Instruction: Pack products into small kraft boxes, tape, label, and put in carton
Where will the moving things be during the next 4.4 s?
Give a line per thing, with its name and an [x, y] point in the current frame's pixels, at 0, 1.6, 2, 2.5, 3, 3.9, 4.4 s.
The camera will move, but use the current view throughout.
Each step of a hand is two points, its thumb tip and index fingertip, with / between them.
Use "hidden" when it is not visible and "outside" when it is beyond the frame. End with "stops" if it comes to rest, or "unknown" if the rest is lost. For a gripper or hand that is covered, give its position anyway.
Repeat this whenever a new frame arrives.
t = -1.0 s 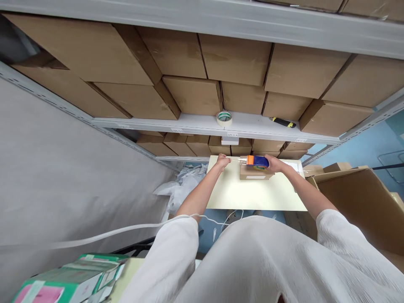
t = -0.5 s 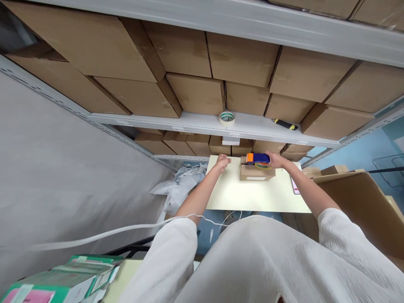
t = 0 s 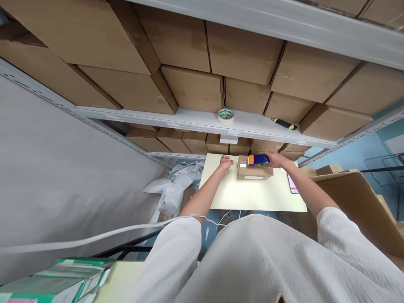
orange and blue tape dispenser: hidden [259, 161] [259, 161] [257, 161] [271, 163] [280, 167] [271, 168]

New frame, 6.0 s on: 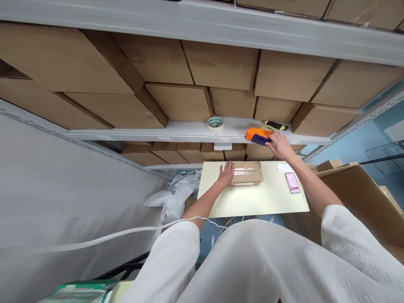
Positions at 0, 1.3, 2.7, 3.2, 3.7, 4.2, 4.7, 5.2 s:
orange and blue tape dispenser: [259, 136] [252, 125] stops
white shipping label: [284, 167] [284, 167] [284, 167] [283, 165] [286, 165] [291, 163] stops
left hand: [234, 185]/[235, 163] [243, 186]/[241, 168] [287, 177]/[285, 171] [284, 178]/[281, 173] [283, 179]/[280, 174] [288, 167]/[287, 164] stops
right hand: [267, 144]/[265, 137] [252, 180]/[258, 169] [290, 167]/[292, 166] [290, 167]/[290, 163] [294, 166]/[294, 164] [292, 162]/[292, 161] [289, 163]/[288, 160] [289, 164]/[287, 161]

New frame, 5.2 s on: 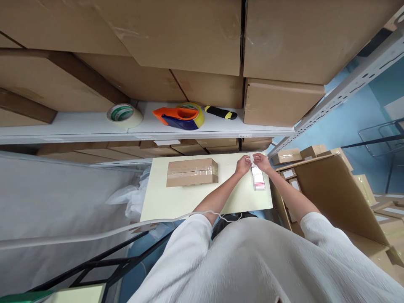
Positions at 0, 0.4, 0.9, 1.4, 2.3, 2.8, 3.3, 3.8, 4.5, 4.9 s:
white shipping label: [252, 160] [252, 160] [252, 159] [253, 159] [254, 158] [249, 158] [237, 156] [235, 163] [188, 180] [180, 180]
left hand: [251, 164]/[250, 159] [249, 165]/[250, 159] [250, 165]/[251, 159] [251, 164]/[251, 159] [246, 164]/[247, 162] [236, 162]/[239, 160] [233, 161]/[236, 158] [227, 165]/[227, 160] [173, 176]/[179, 174] [168, 178]/[168, 179]
right hand: [253, 162]/[252, 157] [253, 162]/[253, 157] [253, 162]/[253, 157] [254, 161]/[254, 157] [263, 160]/[259, 160] [265, 166]/[262, 164] [265, 168]/[263, 164] [242, 168]/[242, 163] [204, 177]/[207, 173] [195, 176]/[197, 169]

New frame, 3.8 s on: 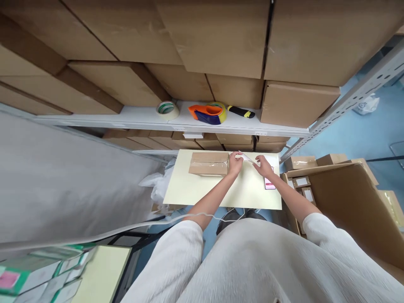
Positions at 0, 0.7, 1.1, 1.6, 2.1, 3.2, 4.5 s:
small kraft box: [209, 163] [209, 163] [209, 163] [209, 163] [210, 168] [209, 167] [229, 176]
white shipping label: [247, 158] [212, 164] [206, 164] [209, 164] [209, 164] [208, 164] [230, 172]
left hand: [240, 160]/[241, 155] [196, 162]/[200, 161] [190, 163]/[190, 165] [195, 164]/[194, 160] [195, 165]/[196, 161] [200, 173]/[202, 160] [214, 184]/[220, 173]
right hand: [254, 164]/[254, 160] [220, 166]/[222, 163] [212, 165]/[215, 159] [218, 164]/[220, 156] [219, 164]/[219, 156] [207, 174]/[216, 160] [239, 193]/[245, 179]

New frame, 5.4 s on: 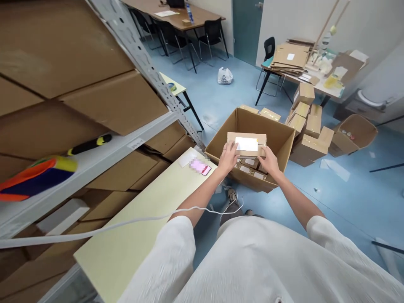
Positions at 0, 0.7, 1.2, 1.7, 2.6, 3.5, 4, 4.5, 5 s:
small kraft box: [247, 145] [247, 140] [242, 158] [233, 164] [226, 155] hidden hidden hidden hidden
white shipping label: [246, 144] [246, 140] [242, 158] [232, 164] [224, 155] hidden hidden hidden hidden
left hand: [238, 156]/[238, 143] [239, 144]/[241, 136] [236, 157]/[234, 150] [228, 163]/[225, 156] [234, 155]/[236, 153] [233, 161]/[235, 155] [200, 188]/[200, 180] [137, 260]/[133, 249] outside
right hand: [259, 157]/[260, 146] [257, 148]/[261, 144] [251, 162]/[253, 160] [238, 168]/[241, 165] [247, 159]/[246, 159] [244, 156]/[243, 156] [207, 176]/[206, 175] [138, 243]/[138, 241] outside

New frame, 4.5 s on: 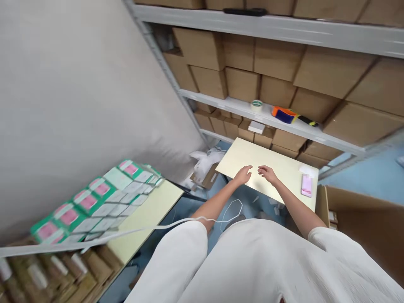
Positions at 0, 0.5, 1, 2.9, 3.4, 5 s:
green and pink product box: [131, 169] [131, 169] [131, 169] [123, 171] [123, 171] [183, 156]
left hand: [249, 173]/[253, 167] [210, 186]/[210, 177] [173, 224]/[170, 214] [134, 181]/[131, 173] [134, 180]/[128, 170] [185, 173]/[185, 159]
right hand: [259, 170]/[258, 168] [216, 174]/[216, 174] [175, 210]/[176, 208] [134, 176]/[136, 172] [139, 174]/[139, 170] [196, 164]/[192, 158]

